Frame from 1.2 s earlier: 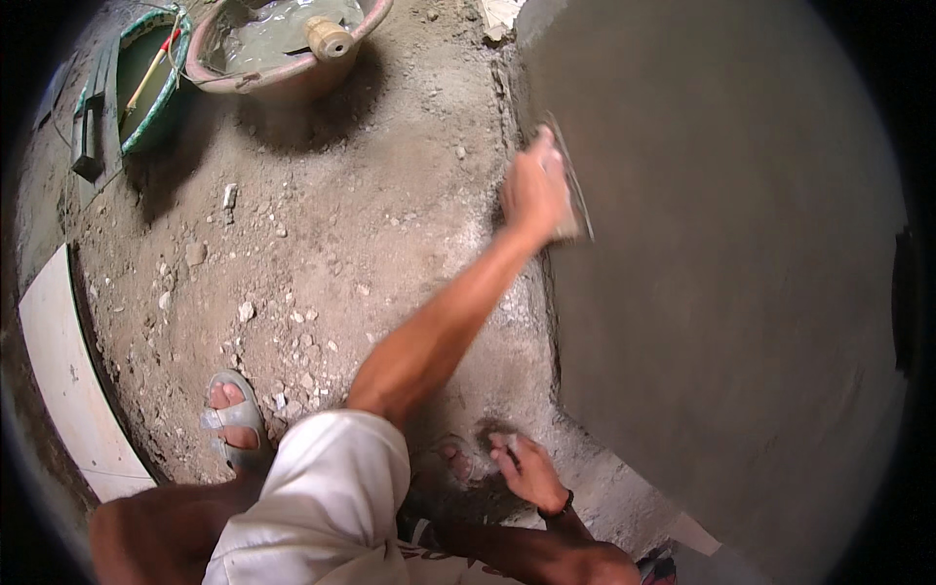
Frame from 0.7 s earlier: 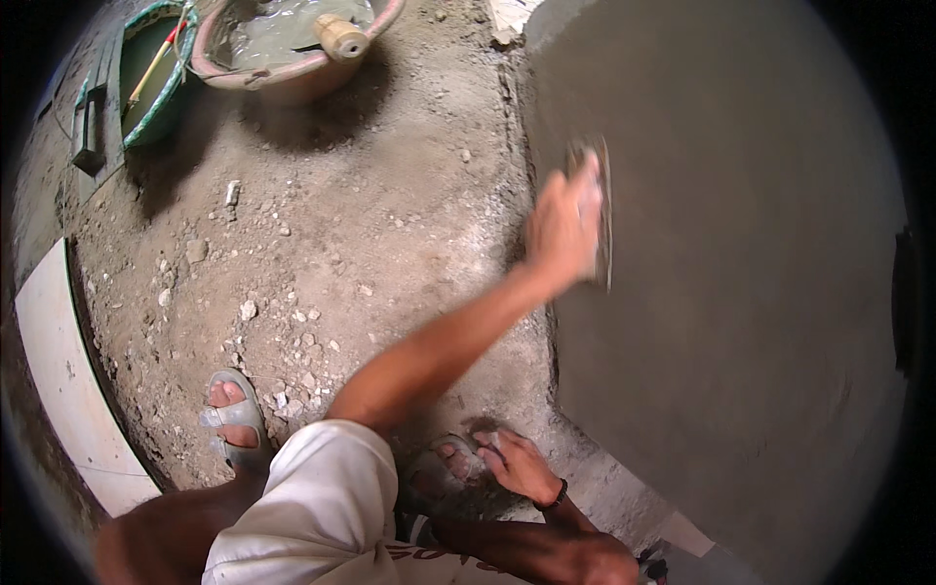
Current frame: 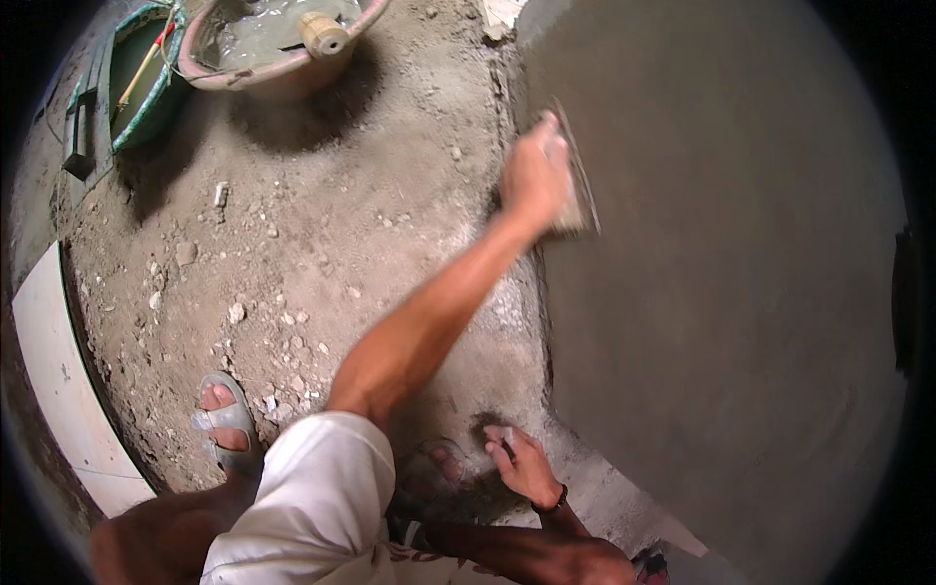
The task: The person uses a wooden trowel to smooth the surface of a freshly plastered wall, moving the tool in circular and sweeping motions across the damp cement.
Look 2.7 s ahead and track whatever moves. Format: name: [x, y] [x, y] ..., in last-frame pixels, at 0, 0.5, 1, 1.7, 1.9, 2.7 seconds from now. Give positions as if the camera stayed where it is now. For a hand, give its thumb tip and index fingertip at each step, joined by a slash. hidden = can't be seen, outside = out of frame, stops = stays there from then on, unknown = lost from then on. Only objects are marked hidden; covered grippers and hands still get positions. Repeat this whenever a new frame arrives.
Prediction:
wooden plastering trowel: [570, 171] [604, 230] [589, 215] [558, 175] [649, 297] [609, 284]
left hand: [560, 144]/[545, 120] [604, 215]/[600, 175] [586, 195]/[579, 167] [547, 139]/[534, 121] [654, 299]/[673, 246] [616, 274]/[621, 234]
right hand: [491, 445]/[490, 431] [479, 452]/[475, 436] [479, 458]/[477, 444] [470, 456]/[464, 439] [464, 462]/[455, 445] [464, 467]/[455, 450]

